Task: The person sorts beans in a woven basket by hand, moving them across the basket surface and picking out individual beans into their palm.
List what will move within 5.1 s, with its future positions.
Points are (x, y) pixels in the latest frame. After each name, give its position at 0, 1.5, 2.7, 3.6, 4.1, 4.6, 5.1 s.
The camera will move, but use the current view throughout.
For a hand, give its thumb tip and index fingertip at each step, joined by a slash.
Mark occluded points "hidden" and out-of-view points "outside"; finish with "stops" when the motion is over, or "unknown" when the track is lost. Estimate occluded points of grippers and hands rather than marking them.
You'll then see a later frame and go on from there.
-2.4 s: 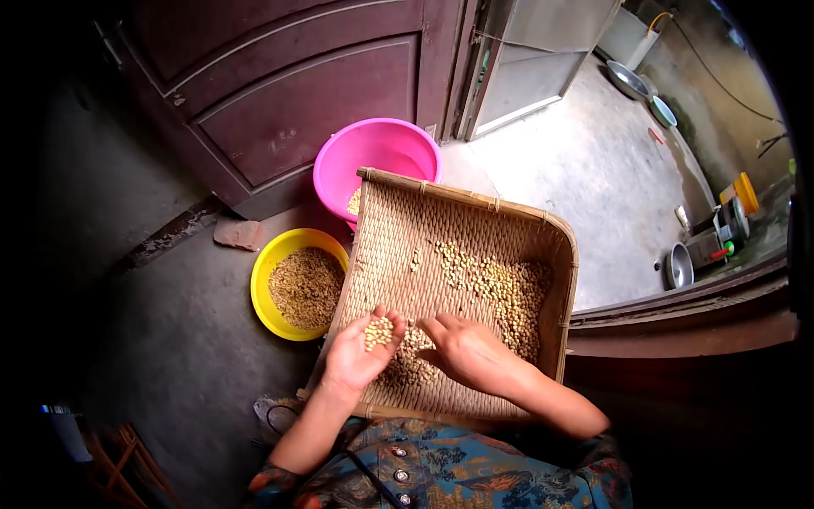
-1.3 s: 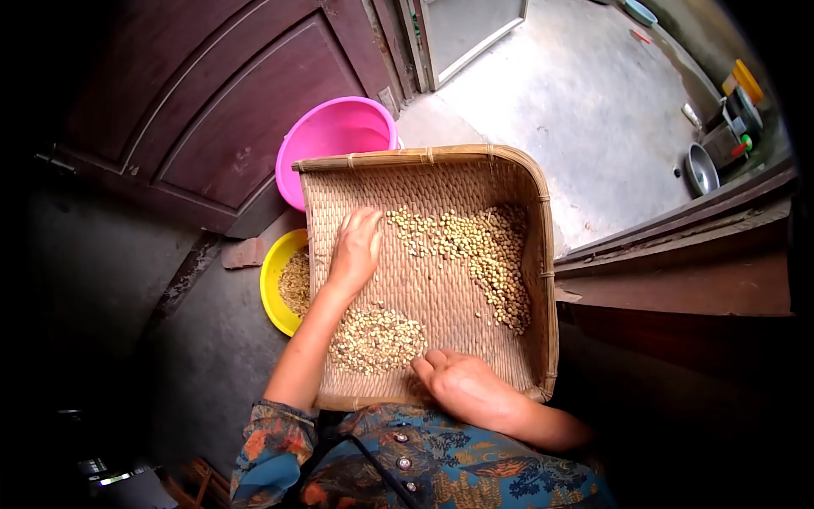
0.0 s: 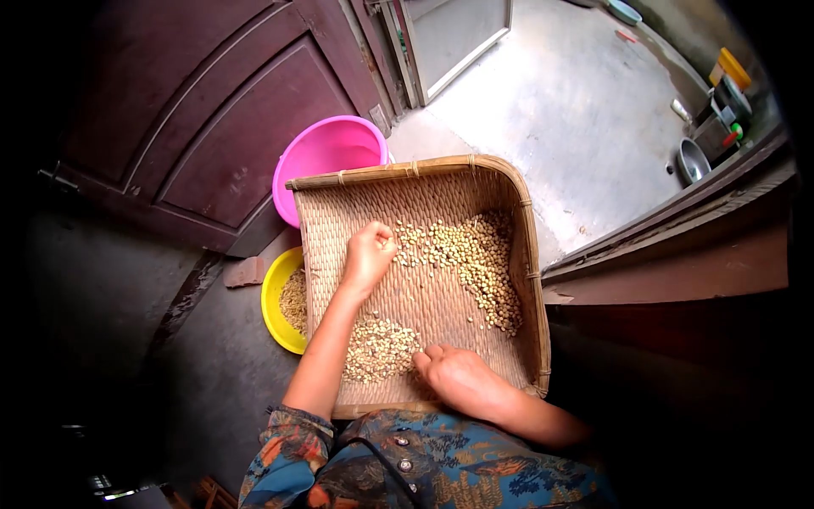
handful of soybeans: hidden (368, 305) (397, 326) hidden hidden hidden hidden
left hand: (388, 245)/(388, 238) (324, 275)/(377, 260) (361, 296)/(407, 284) (370, 236)/(374, 228) (390, 233)/(386, 226) (375, 233)/(374, 229) (388, 237)/(391, 230)
right hand: (433, 374)/(430, 364) (430, 369)/(430, 366) (408, 338)/(409, 327) (420, 382)/(415, 374) (429, 379)/(424, 371) stops

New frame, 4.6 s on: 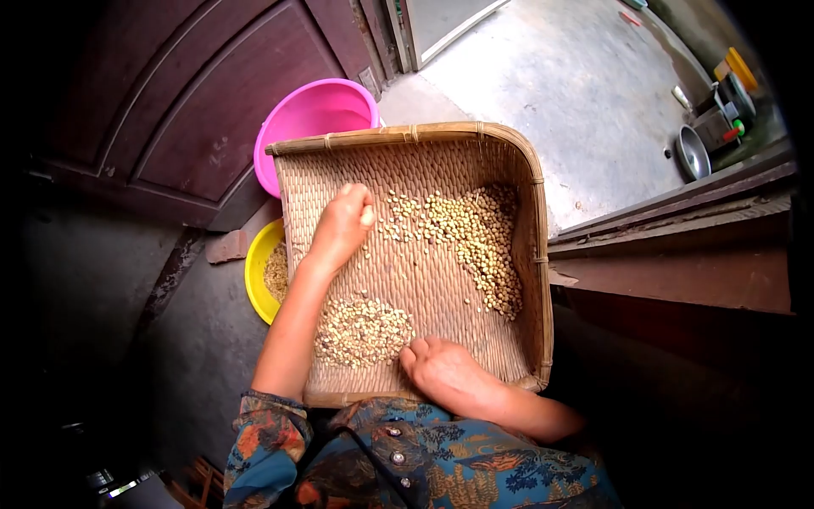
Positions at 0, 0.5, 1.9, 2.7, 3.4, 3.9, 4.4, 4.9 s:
left hand: (365, 206)/(364, 202) (380, 212)/(382, 203) (373, 225)/(378, 219) (375, 305)/(382, 298) (377, 309)/(386, 299) (350, 296)/(364, 283) stops
right hand: (426, 370)/(421, 361) (424, 370)/(422, 360) (432, 365)/(428, 356) (416, 247)/(418, 228) (407, 265)/(403, 255) (389, 284)/(387, 276) (385, 236)/(376, 226) (395, 242)/(396, 238)

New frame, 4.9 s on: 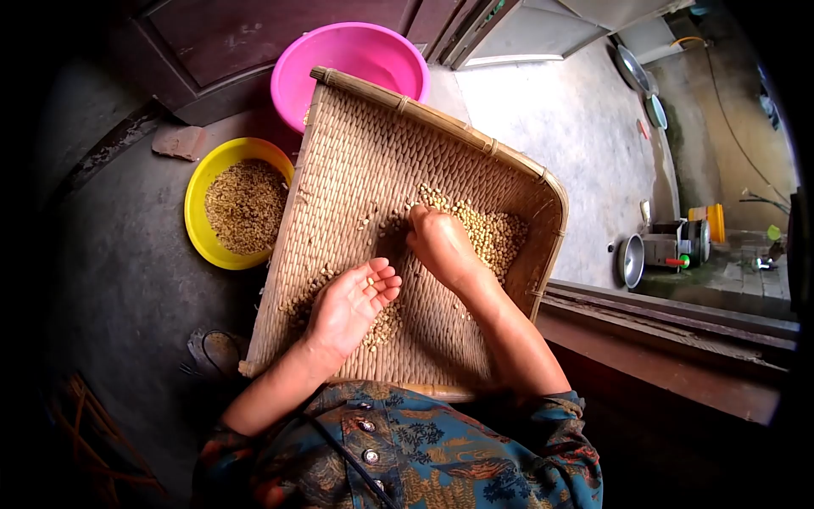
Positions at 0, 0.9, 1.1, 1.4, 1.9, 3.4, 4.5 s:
right hand: (420, 231)/(422, 227) (423, 216)/(429, 205) (409, 209)/(420, 202) (421, 209)/(422, 205) (454, 218)/(451, 212) (404, 213)/(402, 210) (412, 224)/(410, 215)

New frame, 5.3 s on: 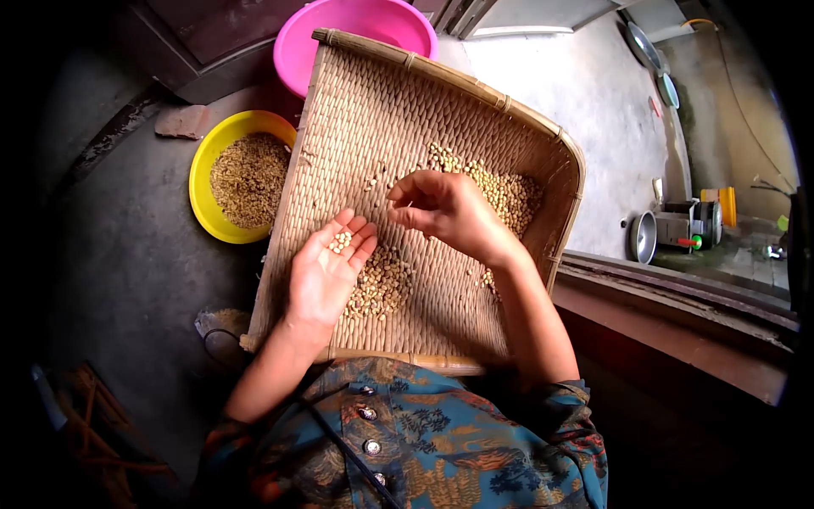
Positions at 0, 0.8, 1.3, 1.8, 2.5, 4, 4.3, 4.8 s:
handful of soybeans: (340, 242) (339, 244) (343, 247) (358, 247) (402, 231) (385, 232) stops
left hand: (332, 224)/(349, 214) (329, 225)/(348, 218) (335, 227)/(349, 222) (351, 227)/(366, 223) (400, 208)/(417, 208) (376, 210)/(399, 208) stops
right hand: (398, 217)/(396, 203) (384, 258)/(388, 252) (465, 206)/(457, 204) (449, 197)/(453, 180) (451, 213)/(450, 204) (453, 244)/(454, 243) (433, 252)/(433, 239) (457, 199)/(459, 175)

